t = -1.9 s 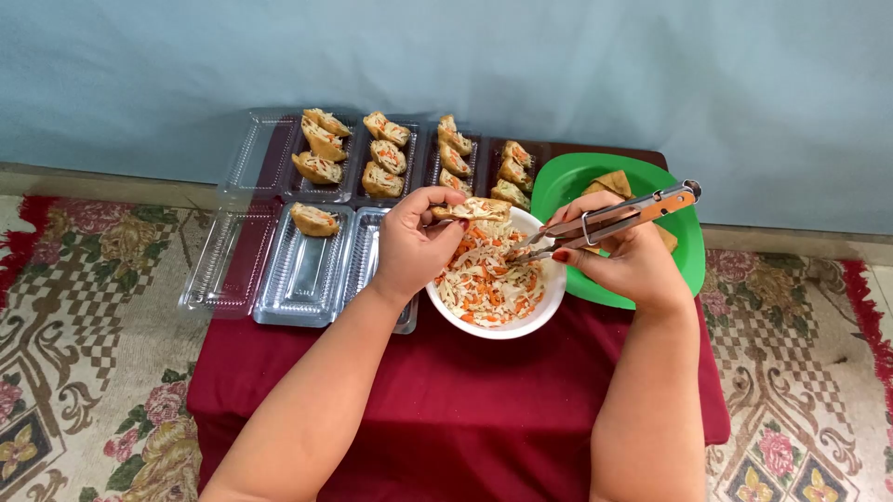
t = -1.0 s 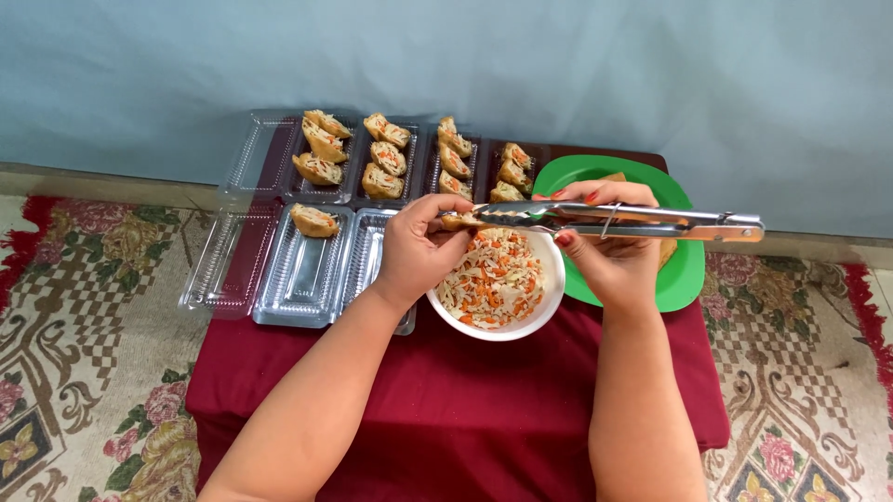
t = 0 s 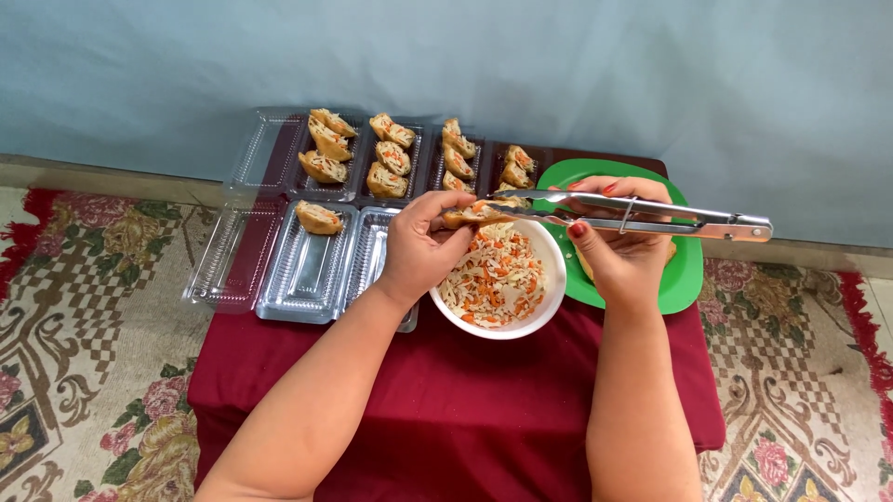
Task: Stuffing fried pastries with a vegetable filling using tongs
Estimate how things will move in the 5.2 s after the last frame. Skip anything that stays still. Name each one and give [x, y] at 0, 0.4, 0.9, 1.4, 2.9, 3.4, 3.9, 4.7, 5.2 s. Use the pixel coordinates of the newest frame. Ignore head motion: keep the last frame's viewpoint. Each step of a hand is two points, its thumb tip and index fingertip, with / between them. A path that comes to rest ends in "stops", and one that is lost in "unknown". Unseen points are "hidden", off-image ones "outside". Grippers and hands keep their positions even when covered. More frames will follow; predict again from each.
metal tongs: [625, 215] [633, 217] [683, 200] [623, 212] [648, 211] [663, 199] [664, 201] [615, 211] [692, 206]
left hand: [472, 227]/[472, 200] [472, 228]/[476, 199] [474, 227]/[472, 211] [478, 229]/[481, 216] [479, 234]/[482, 206] [478, 229]/[486, 209] [490, 237]/[481, 214] [481, 236]/[488, 215] [480, 238]/[491, 211]
right hand: [574, 217]/[616, 193] [575, 223]/[620, 198] [625, 208]/[667, 182] [574, 241]/[594, 205] [581, 226]/[625, 196] [610, 219]/[641, 189] [609, 215]/[643, 184] [569, 235]/[587, 206] [630, 217]/[668, 186]

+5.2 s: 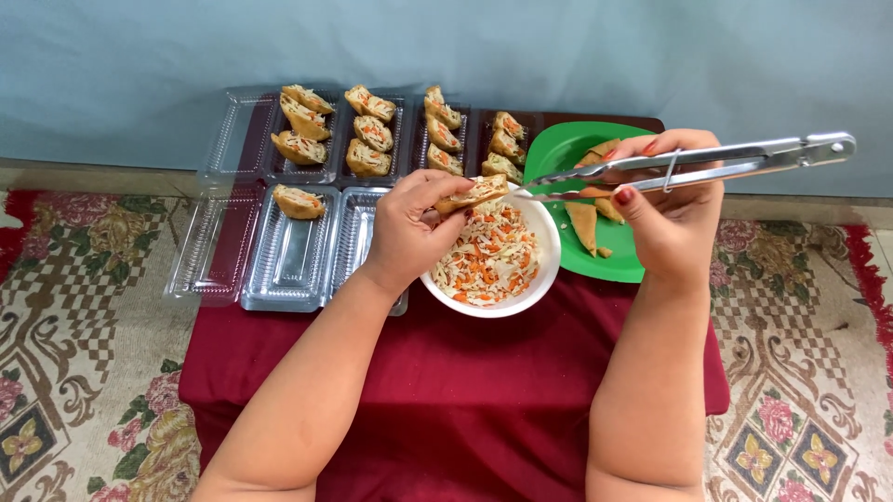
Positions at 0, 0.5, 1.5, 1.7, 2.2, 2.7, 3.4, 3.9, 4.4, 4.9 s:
metal tongs: [684, 167] [657, 170] [600, 180] [599, 180] [604, 183] [661, 175] [655, 174] [650, 176] [644, 174] [661, 168]
stuffed fried pastry: [472, 194] [466, 189] [465, 191] [465, 190] [466, 191] [468, 191] [468, 194] [469, 194] [468, 195] [474, 213]
right hand: [618, 183]/[658, 147] [592, 195]/[626, 158] [549, 214]/[567, 175] [550, 212]/[568, 177] [553, 217]/[571, 179] [595, 193]/[634, 156] [593, 184]/[639, 157] [588, 185]/[634, 158] [583, 185]/[628, 157] [607, 184]/[645, 148]

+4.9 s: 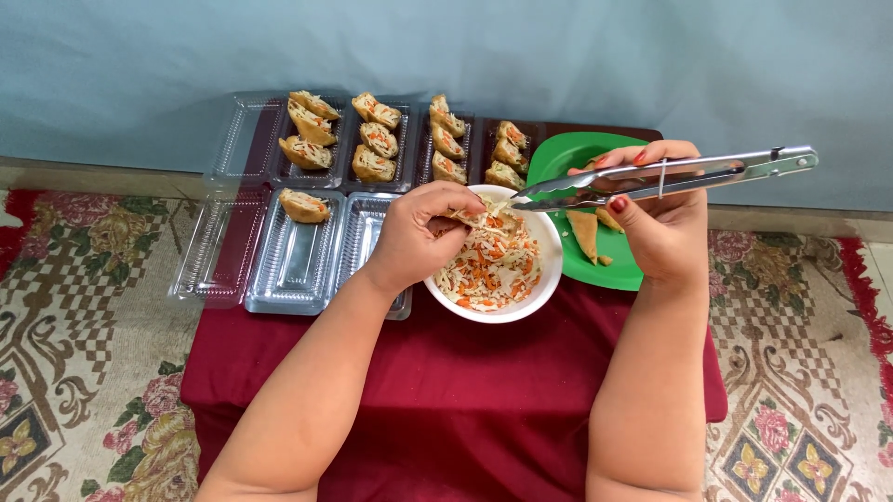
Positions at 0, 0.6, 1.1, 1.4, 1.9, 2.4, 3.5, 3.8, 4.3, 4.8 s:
metal tongs: [663, 179] [645, 179] [650, 181] [641, 179] [649, 185] [646, 191] [665, 181] [614, 193] stops
stuffed fried pastry: [479, 219] [480, 223] [482, 221] [480, 221] [480, 215] [477, 210] [478, 204] [475, 197] [471, 188] [470, 185]
left hand: [467, 226]/[481, 208] [465, 228]/[479, 210] [465, 229]/[480, 210] [465, 228]/[479, 209] [468, 228]/[477, 206] [467, 225]/[476, 199] [467, 221]/[475, 189] [463, 214]/[470, 182] [459, 211]/[466, 175] [457, 211]/[464, 174]
right hand: [610, 193]/[647, 160] [596, 202]/[629, 169] [593, 199]/[628, 169] [588, 195]/[622, 160] [590, 199]/[630, 172] [583, 206]/[623, 177] [607, 194]/[645, 163] [567, 226]/[586, 189] [559, 213]/[580, 179] [566, 209]/[589, 180]

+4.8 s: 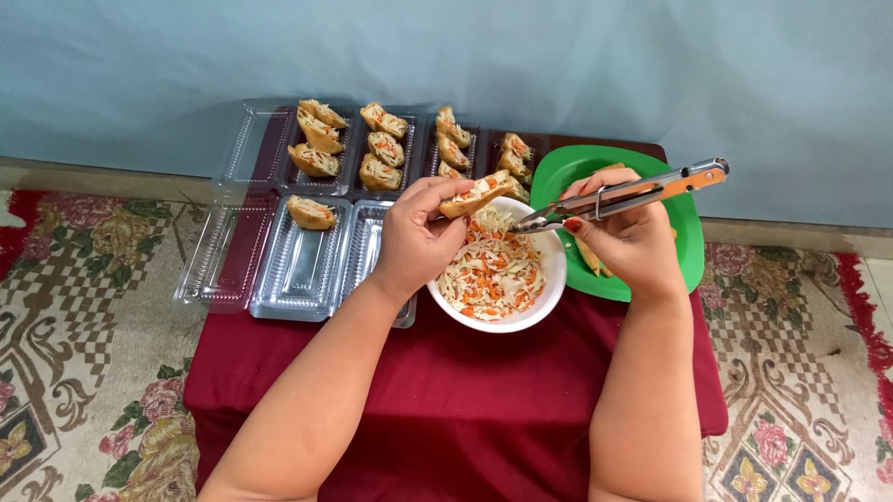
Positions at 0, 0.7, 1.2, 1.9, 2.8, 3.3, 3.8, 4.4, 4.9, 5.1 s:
metal tongs: [617, 199] [588, 207] [591, 208] [648, 204] [656, 189] [633, 194] [615, 188] [655, 195] [580, 261] [571, 264]
stuffed fried pastry: [476, 195] [477, 194] [475, 193] [478, 199] [476, 201] [484, 213] [480, 215] [479, 210] [466, 220] [462, 244]
left hand: [462, 221]/[470, 184] [464, 218]/[472, 183] [463, 217]/[470, 181] [464, 224]/[474, 187] [467, 219]/[469, 186] [472, 233]/[479, 200] [477, 230]/[476, 199] [476, 225]/[472, 196] [460, 235]/[460, 207] [455, 265]/[452, 234]
right hand: [570, 220]/[592, 192] [543, 228]/[561, 196] [543, 232]/[564, 199] [585, 217]/[630, 189] [621, 206]/[645, 175] [591, 206]/[622, 176] [593, 196]/[612, 170] [632, 201]/[655, 179] [621, 269]/[632, 245] [622, 271]/[622, 259]

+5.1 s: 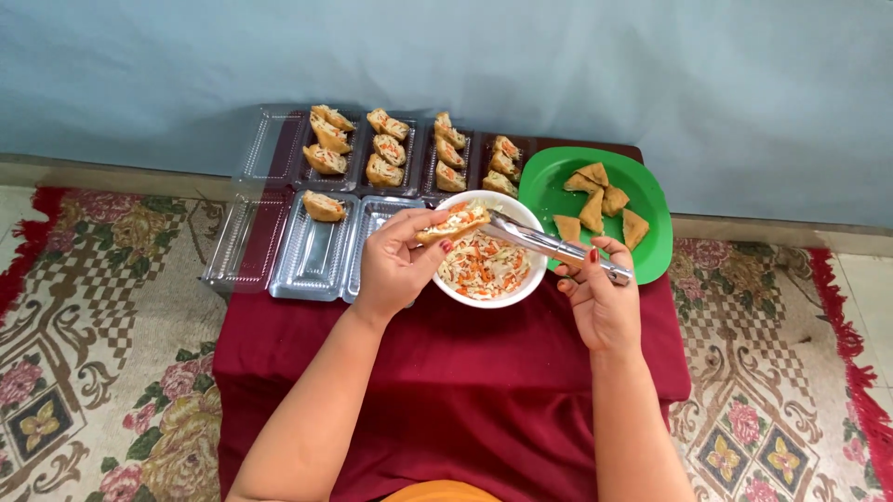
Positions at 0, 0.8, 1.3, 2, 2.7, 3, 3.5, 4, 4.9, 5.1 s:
metal tongs: [554, 247] [543, 252] [543, 252] [543, 252] [543, 252] [543, 252] [534, 250] [565, 257] [568, 223] [607, 231]
stuffed fried pastry: [453, 224] [462, 252] [476, 254] [471, 251] [468, 249] [466, 249] [450, 249] [438, 249] [436, 231] [439, 208]
left hand: [447, 243]/[444, 216] [452, 254]/[457, 239] [459, 250]/[470, 240] [466, 250]/[476, 232] [459, 242]/[469, 227] [462, 257]/[465, 233] [438, 254]/[437, 228] [431, 260]/[423, 238] [428, 239]/[415, 220] [424, 217]/[417, 193]
right hand: [598, 250]/[599, 242] [613, 264]/[644, 229] [493, 247]/[489, 237] [485, 251]/[489, 242] [480, 245]/[483, 239] [473, 246]/[484, 240] [547, 256]/[544, 242] [605, 286]/[603, 253] [525, 237]/[540, 209] [555, 256]/[574, 225]

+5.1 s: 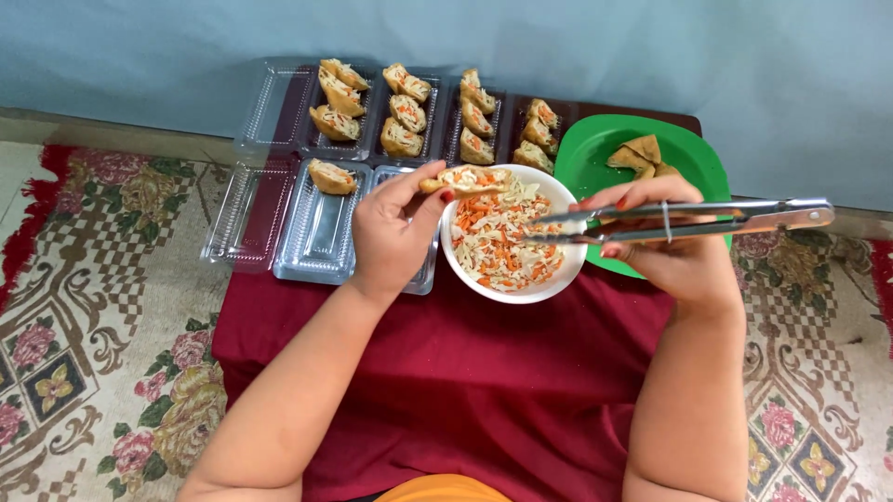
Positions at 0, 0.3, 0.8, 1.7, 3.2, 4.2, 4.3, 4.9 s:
metal tongs: [675, 220] [630, 242] [623, 248] [629, 252] [639, 230] [661, 216] [656, 216] [663, 221]
stuffed fried pastry: [466, 181] [481, 192] [476, 189] [475, 192] [481, 204] stops
left hand: [448, 192]/[441, 163] [463, 197]/[463, 173] [462, 196]/[451, 190] [463, 199]/[451, 194] [465, 219]/[461, 207] [467, 221]/[467, 208] [468, 219]/[467, 209] [477, 211]/[466, 206]
right hand: [600, 244]/[627, 207] [563, 265]/[579, 234] [556, 261]/[571, 240] [555, 255]/[571, 239] [575, 248]/[607, 209] [593, 223]/[641, 190] [585, 228]/[633, 193] [594, 223]/[637, 198]

